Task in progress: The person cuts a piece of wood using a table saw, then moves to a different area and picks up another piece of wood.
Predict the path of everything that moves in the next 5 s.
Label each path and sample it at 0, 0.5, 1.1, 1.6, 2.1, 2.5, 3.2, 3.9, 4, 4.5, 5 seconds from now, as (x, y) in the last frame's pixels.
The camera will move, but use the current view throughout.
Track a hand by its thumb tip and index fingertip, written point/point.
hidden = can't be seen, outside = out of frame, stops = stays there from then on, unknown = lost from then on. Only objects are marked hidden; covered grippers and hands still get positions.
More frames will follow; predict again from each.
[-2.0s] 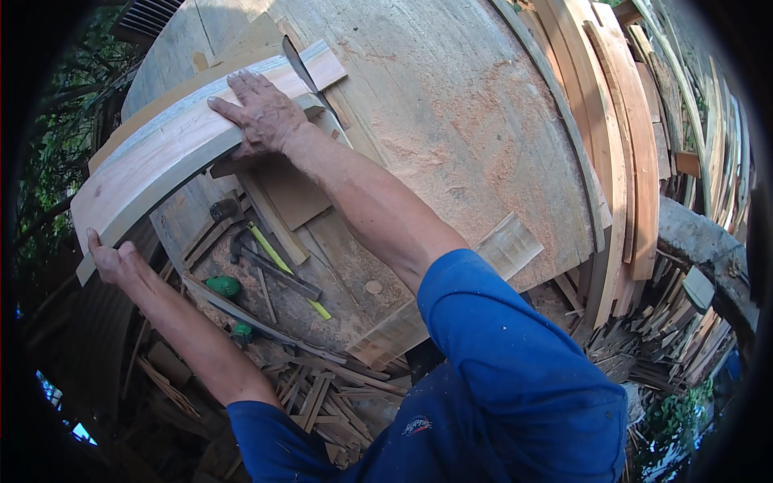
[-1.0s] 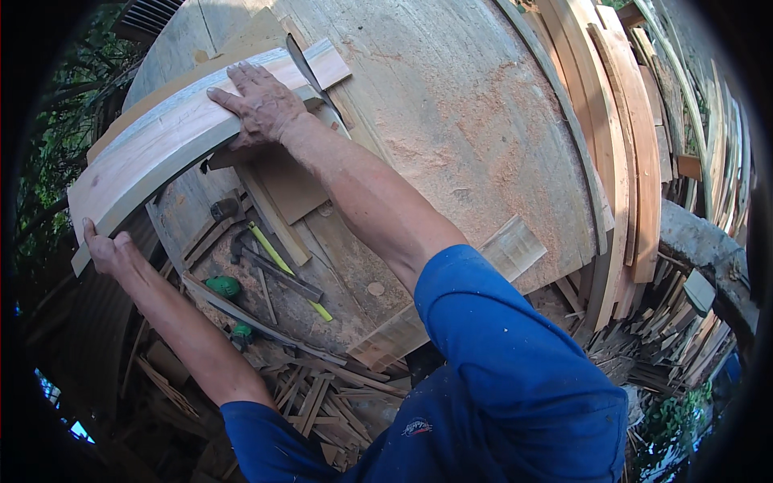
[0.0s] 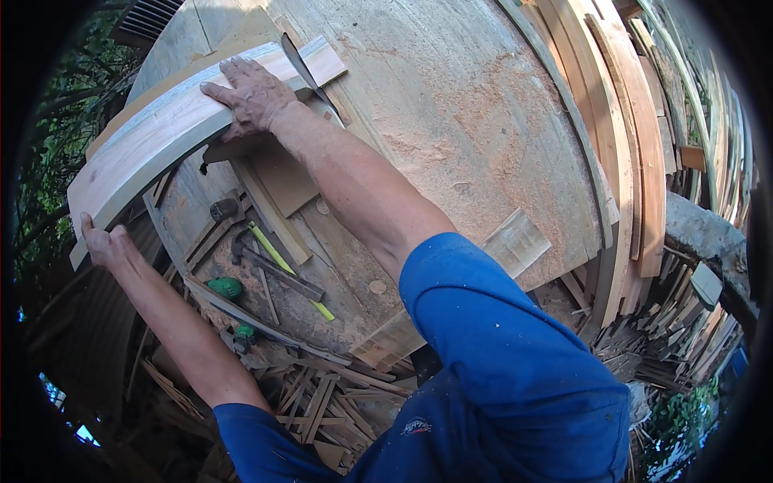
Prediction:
smooth pinkish wooden plank: (176, 121) (173, 120) (167, 121) (168, 128) (167, 127) (167, 131) (164, 160) (185, 219) (188, 227) (179, 218) (172, 195)
wooden saw sled jig: (208, 130) (204, 132) (198, 137) (197, 144) (199, 143) (199, 146) (198, 177) (225, 244) (229, 254) (219, 243) (208, 219)
left hand: (85, 213)/(93, 218) (84, 213)/(92, 216) (86, 207)/(94, 212) (88, 211)/(95, 217) (89, 211)/(97, 216) (90, 213)/(97, 217) (98, 233)/(104, 236) (128, 297)/(128, 291) (133, 306)/(130, 301) (125, 295)/(124, 291) (113, 270)/(117, 268)
right hand: (220, 138)/(205, 85) (217, 138)/(207, 83) (223, 132)/(207, 80) (229, 140)/(211, 85) (227, 145)/(212, 88) (231, 146)/(213, 92) (257, 148)/(232, 103) (289, 204)/(260, 157) (293, 210)/(266, 162) (286, 199)/(260, 152) (276, 175)/(245, 133)

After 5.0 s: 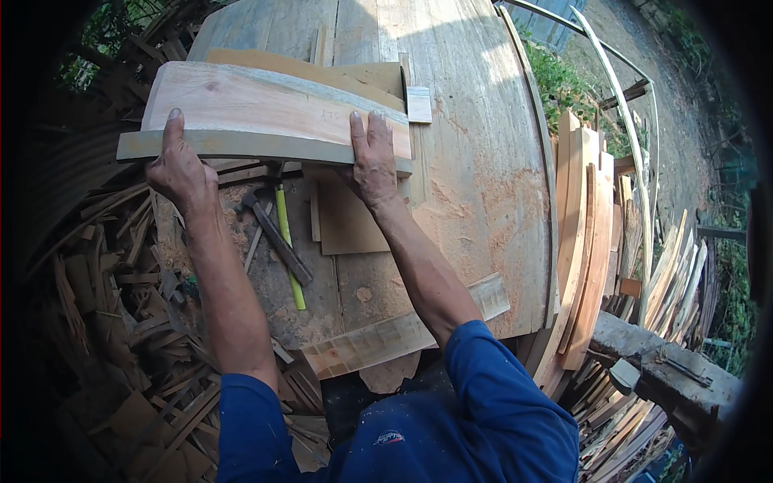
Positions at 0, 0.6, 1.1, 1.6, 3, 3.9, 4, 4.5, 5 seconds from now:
smooth pinkish wooden plank: (278, 106) (283, 86) (294, 73) (291, 50) (267, 162) (267, 201) (271, 201) (313, 162) (533, 225)
wooden saw sled jig: (290, 149) (286, 128) (285, 108) (285, 84) (297, 181) (286, 235) (287, 236) (290, 227) (306, 219)
left hand: (178, 109)/(172, 114) (182, 79)/(180, 91) (182, 60)/(176, 80) (189, 38)/(166, 65) (169, 189)/(164, 182) (173, 233)/(165, 222) (172, 232)/(164, 222) (162, 233)/(160, 220) (159, 247)/(159, 234)
right hand: (344, 160)/(357, 113) (346, 130)/(357, 93) (344, 105)/(352, 74) (342, 82)/(348, 56) (342, 213)/(365, 165) (327, 243)/(347, 176) (311, 234)/(332, 162) (350, 190)/(393, 154) (541, 234)/(557, 239)

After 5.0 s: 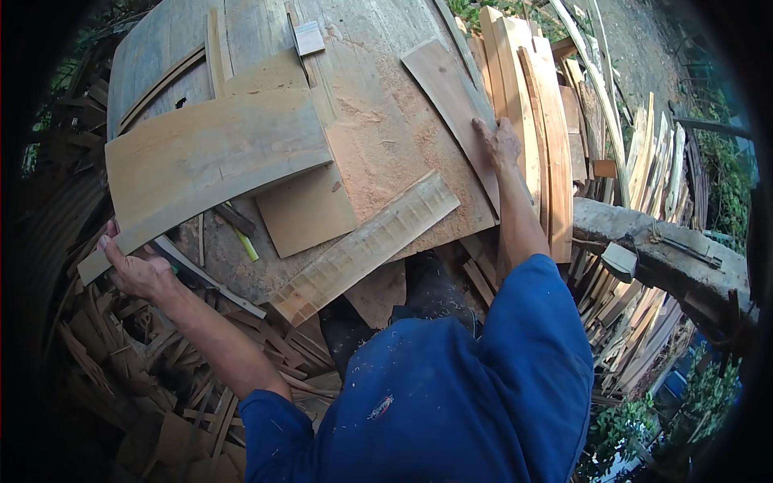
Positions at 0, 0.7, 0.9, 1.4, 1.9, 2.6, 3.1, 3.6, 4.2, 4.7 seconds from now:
wooden saw sled jig: (236, 175) (221, 176) (221, 176) (221, 176) (221, 176) (221, 176) (221, 176) (209, 200) (199, 201) (195, 203)
ridged wooden plank with brown stripe: (368, 248) (359, 254) (360, 259) (344, 272) (334, 267) (194, 189) (173, 220) (195, 152) (222, 150) (220, 158)
left hand: (109, 238)/(110, 231) (284, 315)/(283, 313) (276, 318)/(281, 314) (237, 338)/(246, 328) (208, 339)/(219, 334) (83, 344)/(84, 315) (110, 274)/(91, 272) (101, 252)/(106, 235) (100, 227)/(104, 221) (95, 223)/(104, 217)
right hand: (475, 121)/(498, 124) (403, 235)/(371, 221) (399, 236)/(371, 224) (362, 302)/(328, 286) (337, 279)/(310, 261) (254, 212)/(212, 174) (278, 213)/(231, 191) (231, 189)/(205, 145) (221, 188)/(201, 156) (216, 180)/(201, 146)

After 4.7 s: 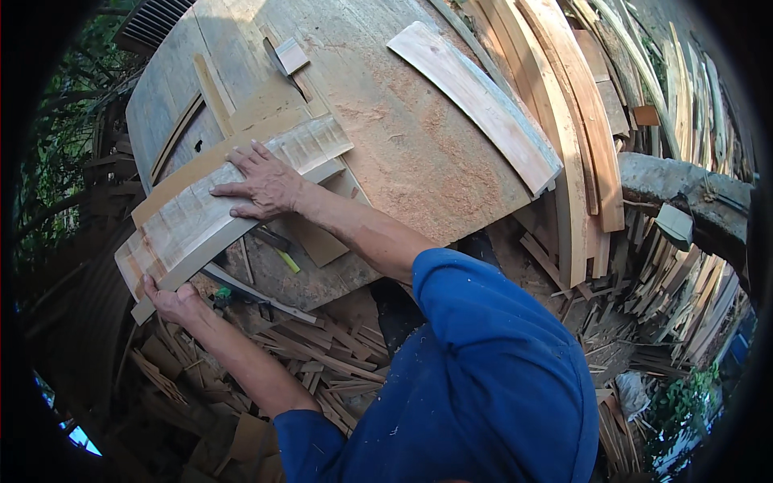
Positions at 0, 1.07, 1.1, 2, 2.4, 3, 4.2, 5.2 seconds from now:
wooden saw sled jig: (236, 229) (271, 230) (270, 234) (250, 235) (246, 222) (243, 186) (237, 176) (228, 171)
ridged wooden plank with brown stripe: (230, 199) (240, 195) (239, 200) (233, 197) (222, 187) (200, 168) (191, 164) (192, 161)
small pale wood offcut: (291, 56) (327, 57) (330, 65) (492, 174) stops
left hand: (142, 273)/(150, 266) (150, 277)/(155, 267) (150, 282)/(154, 273) (146, 281)/(151, 277) (142, 264)/(147, 261) (131, 234)/(136, 235) stops
right hand: (234, 216)/(213, 191) (325, 51)/(316, 39) (331, 60)/(321, 48) (258, 234)/(225, 181) (260, 206)/(223, 169) (251, 178)/(214, 147) (241, 168)/(205, 143) (228, 171)/(199, 141)

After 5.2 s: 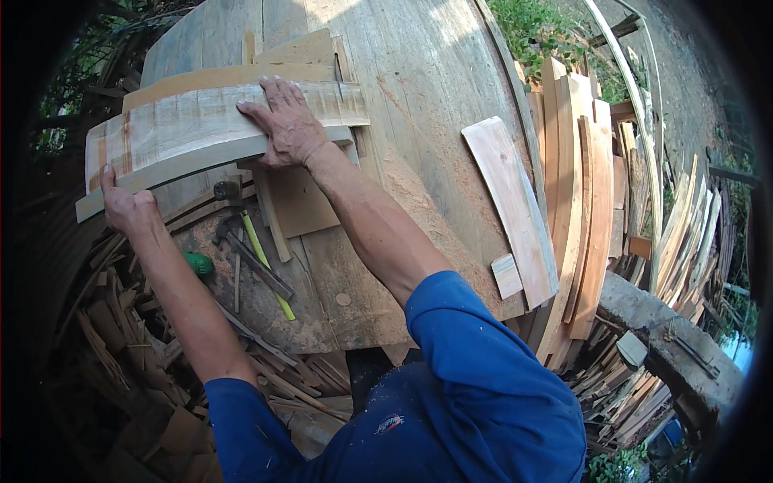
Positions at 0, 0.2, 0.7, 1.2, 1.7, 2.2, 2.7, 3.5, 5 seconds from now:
wooden saw sled jig: (236, 151) (238, 141) (225, 135) (222, 131) (227, 156) (241, 232) (238, 228) (239, 221) (225, 176)
ridged wooden plank with brown stripe: (220, 121) (225, 109) (212, 103) (208, 103) (212, 125) (216, 199) (221, 192) (219, 186) (203, 144)
left hand: (108, 163)/(113, 168) (108, 151)/(113, 155) (111, 141)/(114, 148) (108, 140)/(111, 148) (109, 166)/(112, 169) (122, 244)/(128, 237) (117, 242)/(122, 235) (111, 239)/(114, 234) (109, 187)/(115, 191)
right hand: (254, 156)/(242, 102) (255, 148)/(244, 94) (256, 135)/(241, 86) (248, 131)/(235, 83) (247, 166)/(240, 109) (268, 232)/(253, 181) (272, 225)/(255, 178) (269, 220)/(249, 172) (262, 167)/(242, 122)

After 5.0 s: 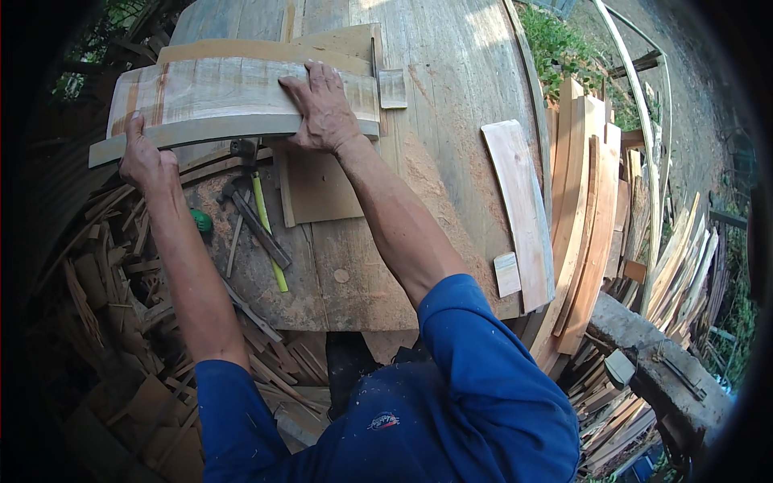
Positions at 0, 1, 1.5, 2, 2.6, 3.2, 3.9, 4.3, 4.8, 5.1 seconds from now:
wooden saw sled jig: (256, 126) (258, 112) (258, 158) (259, 165) (259, 163) (248, 146) (258, 125) (264, 117) (260, 127) (260, 162)
ridged wooden plank with brown stripe: (242, 91) (249, 77) (248, 120) (249, 127) (247, 124) (231, 108) (242, 87) (249, 79) (250, 89) (246, 122)
left hand: (137, 111)/(140, 120) (139, 98)/(138, 106) (131, 146)/(134, 149) (122, 155)/(123, 159) (126, 155)/(126, 160) (136, 138)/(133, 141) (139, 111)/(137, 117) (138, 102)/(141, 107) (136, 115)/(138, 119) (134, 151)/(138, 150)
right hand: (294, 125)/(285, 77) (277, 122)/(283, 67) (284, 168)/(282, 110) (283, 171)/(281, 115) (286, 166)/(281, 112) (287, 147)/(282, 95) (289, 128)/(288, 74) (285, 123)/(287, 67) (282, 138)/(285, 82) (285, 167)/(286, 111)

